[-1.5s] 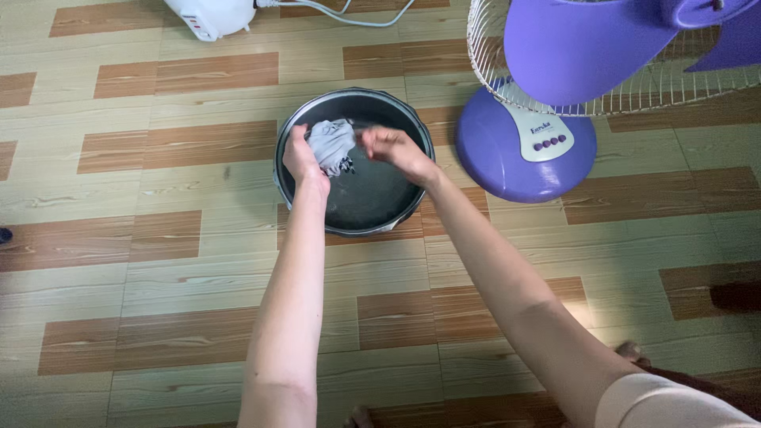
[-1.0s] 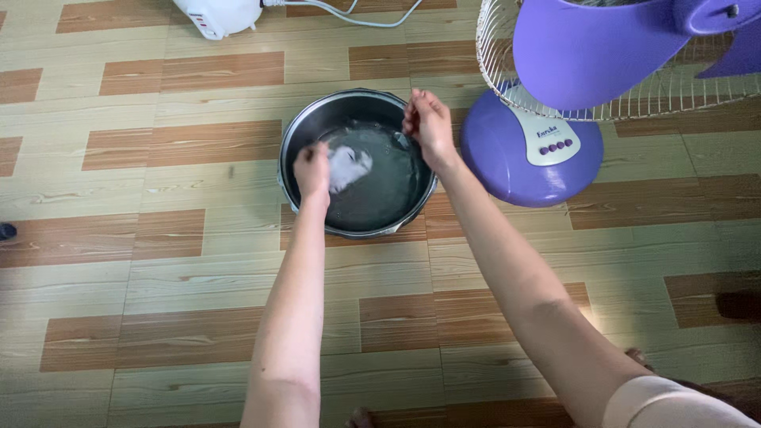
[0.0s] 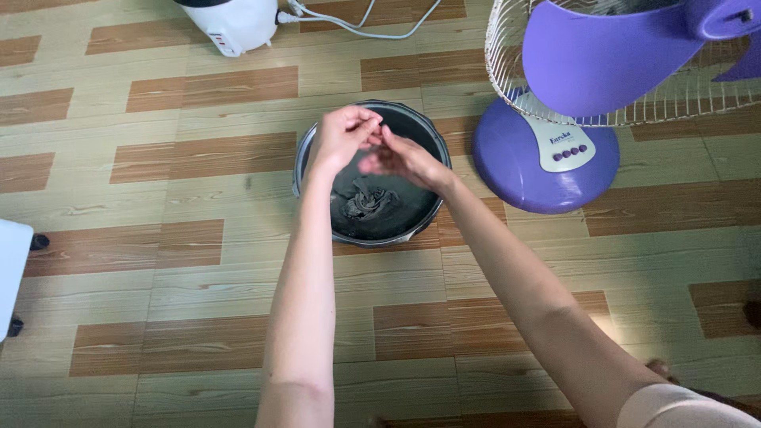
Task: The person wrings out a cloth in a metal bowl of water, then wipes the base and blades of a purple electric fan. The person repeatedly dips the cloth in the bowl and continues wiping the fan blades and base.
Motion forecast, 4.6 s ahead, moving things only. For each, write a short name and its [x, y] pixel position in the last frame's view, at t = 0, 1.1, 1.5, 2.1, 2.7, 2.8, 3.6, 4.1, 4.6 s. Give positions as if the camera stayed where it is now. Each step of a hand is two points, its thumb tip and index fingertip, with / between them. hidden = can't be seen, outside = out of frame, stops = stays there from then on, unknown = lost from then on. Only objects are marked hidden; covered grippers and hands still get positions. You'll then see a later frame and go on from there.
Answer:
left hand: [372, 120]/[375, 117] [377, 105]/[380, 104] [364, 111]/[365, 108] [337, 128]/[336, 128] [296, 140]/[293, 145] [291, 146]/[294, 158] [310, 171]/[278, 126] [317, 89]/[342, 121] [324, 94]/[350, 125]
right hand: [389, 132]/[364, 146] [380, 124]/[367, 133] [392, 101]/[374, 122] [358, 101]/[341, 121] [365, 130]/[360, 127] [364, 130]/[358, 127] [360, 146]/[359, 134] [357, 109]/[350, 99] [353, 126]/[353, 130]

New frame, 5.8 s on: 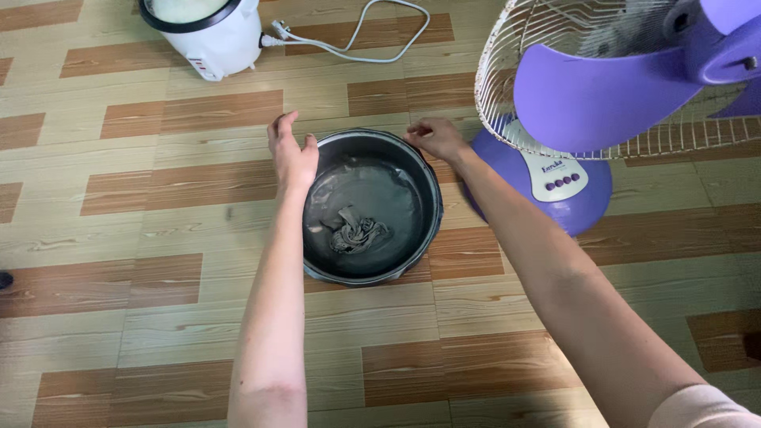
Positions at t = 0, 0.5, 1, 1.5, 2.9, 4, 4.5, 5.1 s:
grey cloth: [356, 231] [356, 231] [357, 230] [353, 229] [369, 236] [358, 191] [381, 205] [369, 200]
left hand: [309, 136]/[293, 113] [327, 156]/[321, 137] [353, 234]/[344, 211] [338, 201]/[332, 207] [362, 222]/[344, 196] [355, 200]/[345, 173] [371, 195]/[374, 192] [352, 190]/[348, 195]
right hand: [405, 137]/[410, 133] [445, 186]/[460, 187] [379, 230]/[385, 221] [356, 212]/[358, 207] [365, 221]/[368, 194] [377, 172]/[373, 175] [371, 169]/[371, 172] [357, 185]/[358, 200]

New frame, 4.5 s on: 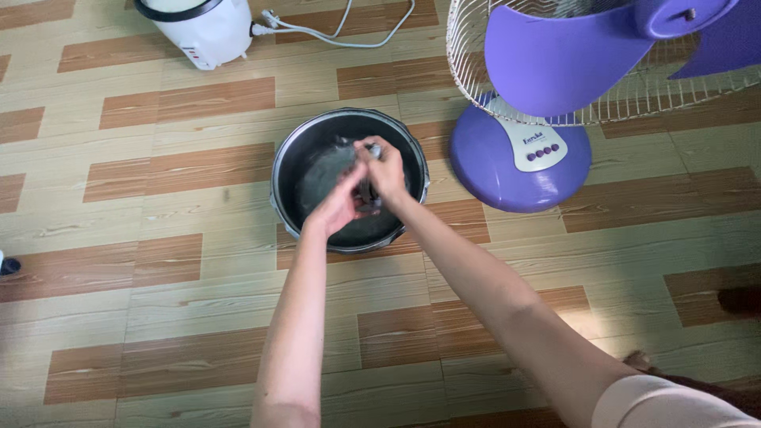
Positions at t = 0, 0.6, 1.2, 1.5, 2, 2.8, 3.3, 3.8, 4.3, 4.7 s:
grey cloth: [369, 178] [357, 174] [361, 186] [364, 184] [341, 176] [369, 178] [401, 169] [405, 172] [400, 174] [399, 178]
left hand: [358, 168]/[363, 168] [342, 168]/[338, 173] [356, 179]/[352, 182] [367, 181]/[362, 182] [326, 161]/[321, 170] [320, 146]/[331, 137] [269, 163]/[278, 159] [263, 198]/[257, 187] [274, 193]/[212, 127] [289, 190]/[255, 159]
right hand: [358, 144]/[359, 147] [345, 158]/[346, 173] [357, 171]/[347, 176] [359, 182]/[347, 186] [353, 150]/[344, 152] [362, 140]/[363, 144] [381, 148]/[379, 134] [389, 135]/[384, 113] [381, 141]/[377, 117] [378, 144]/[373, 122]

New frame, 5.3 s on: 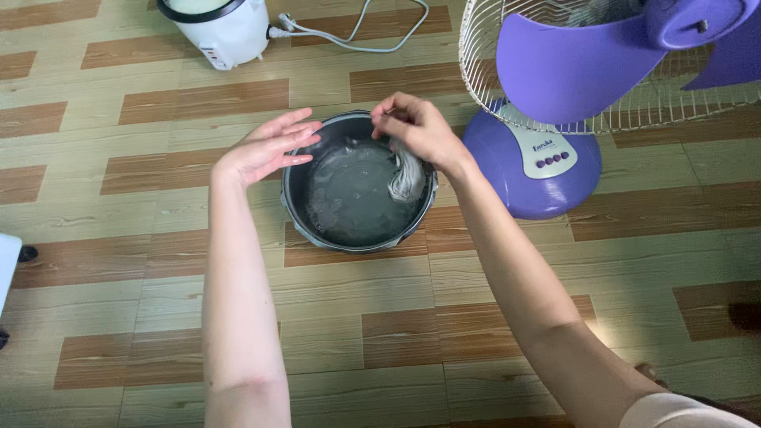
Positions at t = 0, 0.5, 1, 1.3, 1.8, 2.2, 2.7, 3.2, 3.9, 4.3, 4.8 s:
grey cloth: [407, 174] [462, 163] [521, 176] [521, 168] [533, 178] [533, 178] [533, 178] [542, 174] hidden hidden [587, 149]
left hand: [306, 134]/[308, 113] [381, 108]/[388, 103] [468, 169]/[459, 157] [465, 141]/[459, 131] [387, 131]/[365, 117] [300, 157]/[269, 148] [271, 185]/[261, 185] [452, 181]/[445, 160] [492, 149]/[492, 131] [494, 138]/[500, 125] [542, 166]/[550, 134]
right hand: [380, 122]/[378, 118] [461, 132]/[455, 111] [509, 155]/[525, 150] [507, 158]/[523, 149] [478, 174]/[486, 146] [417, 195]/[411, 169] [415, 203]/[410, 169] [481, 209]/[496, 188] [457, 144]/[460, 129] [473, 155]/[471, 149] [573, 154]/[562, 140]

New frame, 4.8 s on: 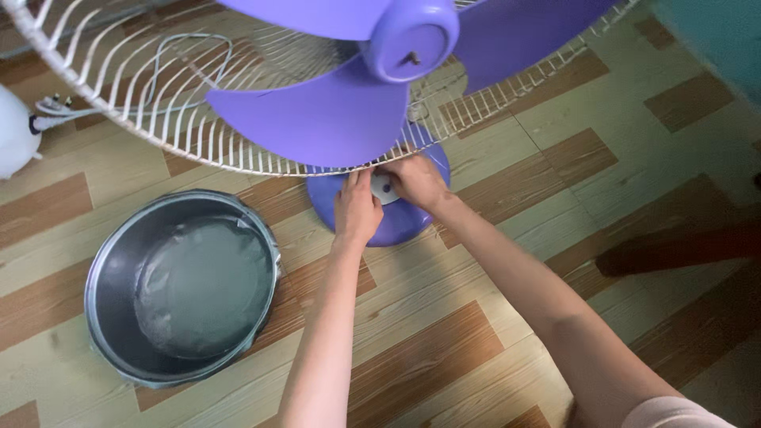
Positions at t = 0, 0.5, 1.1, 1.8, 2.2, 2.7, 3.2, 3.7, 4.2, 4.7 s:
grey cloth: [395, 183] [417, 127] [396, 119] [437, 171] [396, 210] [387, 163] [399, 172] [367, 169] [349, 192] [332, 199]
left hand: [373, 200]/[369, 166] [372, 198]/[372, 172] [370, 199]/[369, 171] [365, 198]/[366, 181] [355, 203]/[357, 185] [357, 209]/[354, 181] [355, 205]/[351, 177] [355, 206]/[350, 182] [329, 214]/[326, 214] [300, 197]/[304, 193]
right hand: [398, 178]/[382, 168] [404, 146]/[396, 126] [368, 120]/[367, 109] [422, 180]/[443, 168] [402, 200]/[402, 195] [380, 154]/[378, 138] [400, 156]/[391, 158] [368, 150]/[378, 125] [351, 215]/[341, 198] [325, 230]/[332, 203]

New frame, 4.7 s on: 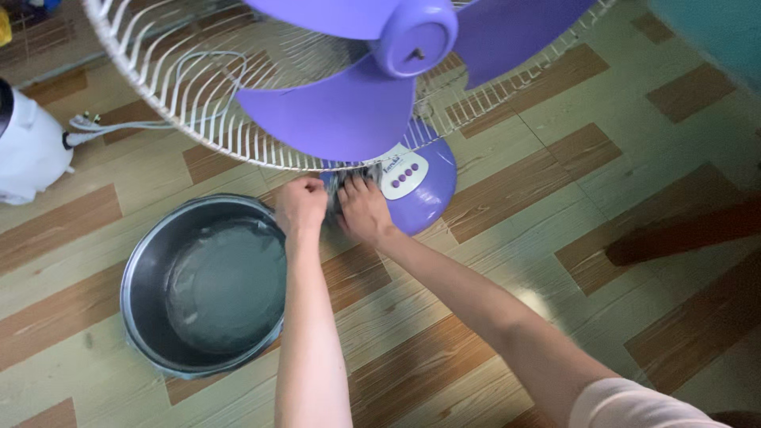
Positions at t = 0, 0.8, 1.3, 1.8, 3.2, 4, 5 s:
grey cloth: [347, 187] [352, 173] [329, 205] [428, 193] [417, 123] [436, 140] [359, 180]
left hand: [316, 187]/[320, 184] [324, 191]/[326, 186] [309, 182]/[311, 175] [357, 187]/[359, 177] [379, 189]/[362, 162] [385, 189]/[363, 165] [314, 175]/[306, 166]
right hand: [340, 219]/[346, 194] [345, 201]/[357, 176] [323, 223]/[317, 192] [443, 205]/[436, 183] [390, 112]/[391, 98] [427, 129]/[441, 116] [350, 206]/[338, 176]

